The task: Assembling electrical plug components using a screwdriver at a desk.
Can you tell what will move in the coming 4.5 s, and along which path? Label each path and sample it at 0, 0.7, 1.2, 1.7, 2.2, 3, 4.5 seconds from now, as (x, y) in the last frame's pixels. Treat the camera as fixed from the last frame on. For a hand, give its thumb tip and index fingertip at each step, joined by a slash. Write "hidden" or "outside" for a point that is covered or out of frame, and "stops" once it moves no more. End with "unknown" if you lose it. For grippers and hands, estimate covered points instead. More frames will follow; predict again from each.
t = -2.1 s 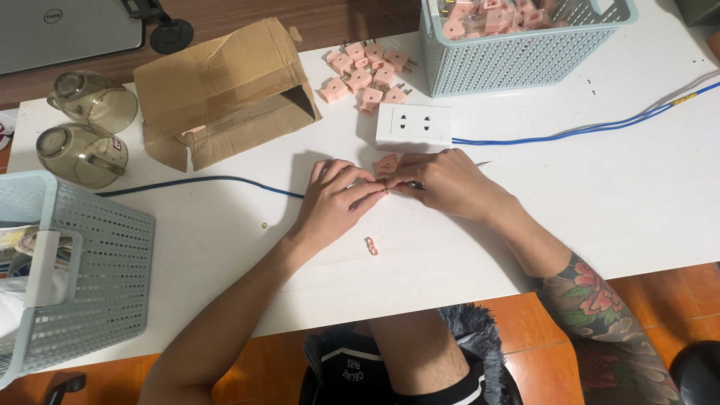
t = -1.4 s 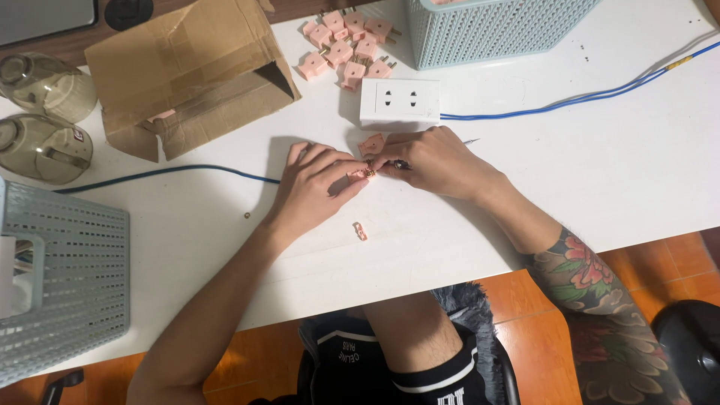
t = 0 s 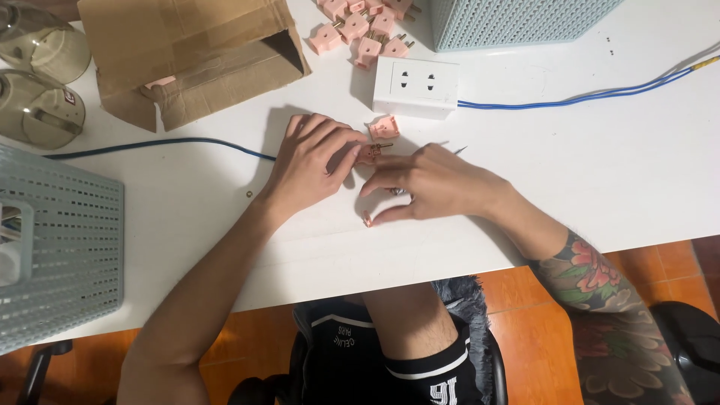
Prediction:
small pink clamp strip: (368, 219) (367, 198) (370, 151) (370, 156) (366, 156) (366, 151) (375, 153)
clear-handled screwdriver: (399, 190) (398, 187) (406, 157) (409, 160) (411, 161) (411, 158) (401, 198)
left hand: (358, 149)/(363, 140) (356, 148)/(361, 141) (371, 161)/(367, 159) (369, 155)/(376, 159) (365, 155)/(368, 167) (365, 153)/(368, 171) (353, 165)/(366, 131)
right hand: (368, 230)/(361, 200) (367, 217)/(363, 194) (370, 171)/(375, 143) (370, 169)/(359, 146) (370, 167)/(363, 145) (366, 166)/(367, 140) (367, 211)/(363, 206)

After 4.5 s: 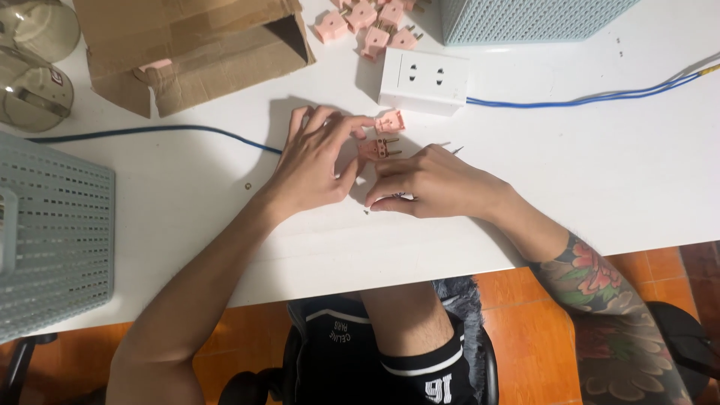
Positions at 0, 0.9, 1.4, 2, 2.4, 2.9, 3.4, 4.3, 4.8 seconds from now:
clear-handled screwdriver: (406, 196) hidden hidden (422, 147) (419, 143) (423, 138) (414, 144) (427, 96) (412, 111)
left hand: (357, 161)/(372, 126) (367, 146)/(372, 150) (371, 146)/(374, 147) (370, 139)/(374, 147) (370, 143)/(374, 146) (368, 144)/(373, 134) (377, 162)/(377, 139) stops
right hand: (372, 208)/(368, 203) (378, 147)/(383, 142) (385, 143)/(380, 141) (382, 138)/(380, 131) (379, 143)/(383, 131) (383, 141)/(389, 132) (382, 149)/(386, 137) (406, 113)/(407, 80) (412, 109)/(401, 85)

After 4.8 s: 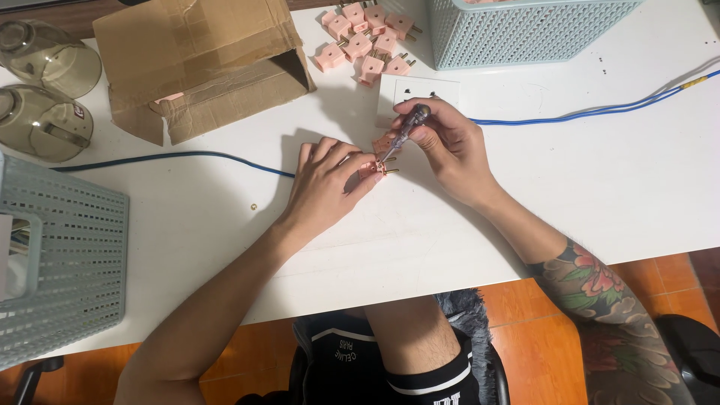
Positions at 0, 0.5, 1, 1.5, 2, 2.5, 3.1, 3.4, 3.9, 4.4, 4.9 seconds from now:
clear-handled screwdriver: (406, 132) (404, 133) (395, 139) (391, 147) (390, 145) (393, 144) (431, 110) (437, 133) (420, 146) (419, 149) (412, 152)
left hand: (380, 178)/(374, 160) (379, 178)/(375, 160) (378, 178)/(373, 160) (375, 178)/(374, 159) (375, 179)/(373, 160) (375, 178)/(375, 160) (380, 179)/(376, 160) (377, 182)/(373, 147) (373, 181)/(371, 160) (370, 184)/(365, 164) (370, 171)/(368, 145)
right hand: (406, 130)/(395, 109) (407, 131)/(392, 112) (386, 151)/(390, 116) (383, 156)/(379, 133) (391, 147)/(378, 127) (385, 151)/(381, 132) (436, 112)/(439, 85) (409, 128)/(405, 103) (389, 148)/(391, 130) (388, 153)/(390, 132) (389, 150)/(384, 139)

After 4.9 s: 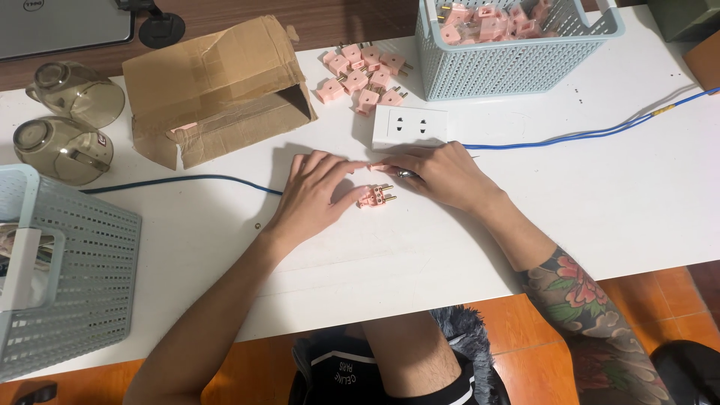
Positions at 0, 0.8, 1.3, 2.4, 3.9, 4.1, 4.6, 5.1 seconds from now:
pink plug base with metal prongs: (372, 196) (372, 196) (369, 201) (372, 197) (330, 145) (331, 147) (338, 147) (348, 158)
pink plug cover: (379, 168) (369, 176) (370, 184) (370, 193) (323, 145) (324, 146) (332, 148) (344, 160)
clear-handled screwdriver: (406, 174) (399, 190) (403, 190) (400, 195) (377, 193) (373, 193) (374, 186) (388, 180)
left hand: (367, 192)/(365, 168) (363, 177)/(360, 184) (344, 168)/(350, 156) (349, 171)/(355, 159) (327, 153)/(324, 131) (327, 151)/(327, 131) (330, 155)/(331, 130) (342, 166)/(348, 141)
right hand: (385, 173)/(380, 163) (372, 191)/(370, 165) (374, 199)/(373, 176) (375, 207)/(374, 182) (360, 183)/(356, 176) (358, 186)/(354, 179) (368, 188)/(365, 180) (374, 181)/(373, 173)

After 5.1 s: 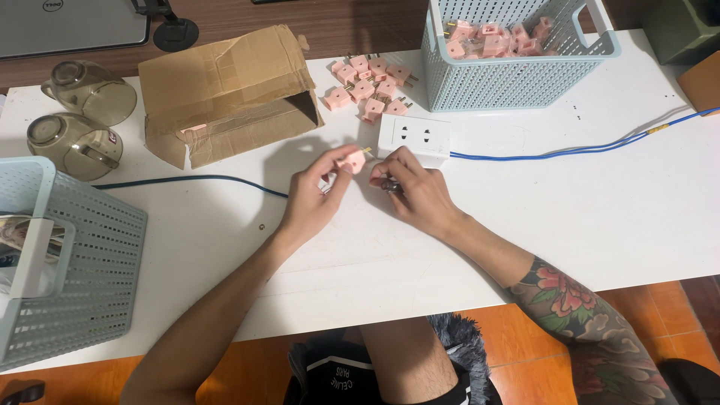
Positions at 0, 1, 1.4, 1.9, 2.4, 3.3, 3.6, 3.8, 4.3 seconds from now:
pink plug base with metal prongs: (354, 162) (369, 176) (374, 178) (331, 132) (339, 135) (366, 163) (366, 161) (368, 162) (354, 150)
pink plug cover: (353, 162) (367, 175) (372, 179) (330, 132) (338, 135) (366, 164) (366, 162) (368, 163) (354, 152)
clear-handled screwdriver: (391, 186) (401, 187) (405, 185) (370, 191) (370, 188) (402, 188) (401, 189) (406, 184) (404, 162)
left hand: (348, 170)/(355, 146) (365, 186)/(372, 165) (370, 181)/(374, 170) (323, 146)/(319, 126) (332, 150)/(328, 131) (364, 170)/(371, 162) (359, 172)/(367, 163) (363, 176)/(369, 167) (344, 160)/(352, 152)
right hand: (379, 186)/(378, 178) (376, 181)/(377, 164) (376, 177)/(382, 159) (357, 180)/(352, 174) (355, 183)/(353, 177) (375, 174)/(374, 173) (375, 174)/(374, 172) (376, 174)/(375, 170) (392, 164)/(382, 151)

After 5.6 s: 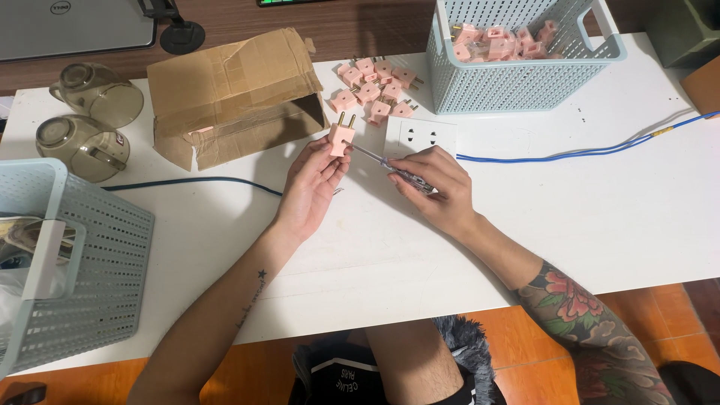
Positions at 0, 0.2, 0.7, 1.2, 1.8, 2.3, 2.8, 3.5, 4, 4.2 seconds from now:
pink plug base with metal prongs: (341, 137) (343, 137) (340, 136) (347, 142) (352, 147) (356, 151) (355, 153) (353, 151) stops
pink plug cover: (341, 139) (343, 140) (341, 138) (351, 145) (356, 151) (360, 155) (359, 157) (358, 156) stops
clear-handled screwdriver: (401, 172) (402, 173) (395, 162) (394, 160) (391, 160) (389, 162) (389, 162) (389, 164) (385, 164) (393, 165)
left hand: (327, 146)/(332, 142) (328, 146)/(334, 142) (329, 147)/(333, 140) (342, 159)/(342, 146) (344, 167)/(343, 155) (343, 170)/(345, 160) (344, 169)/(346, 162) (342, 168)/(344, 160) stops

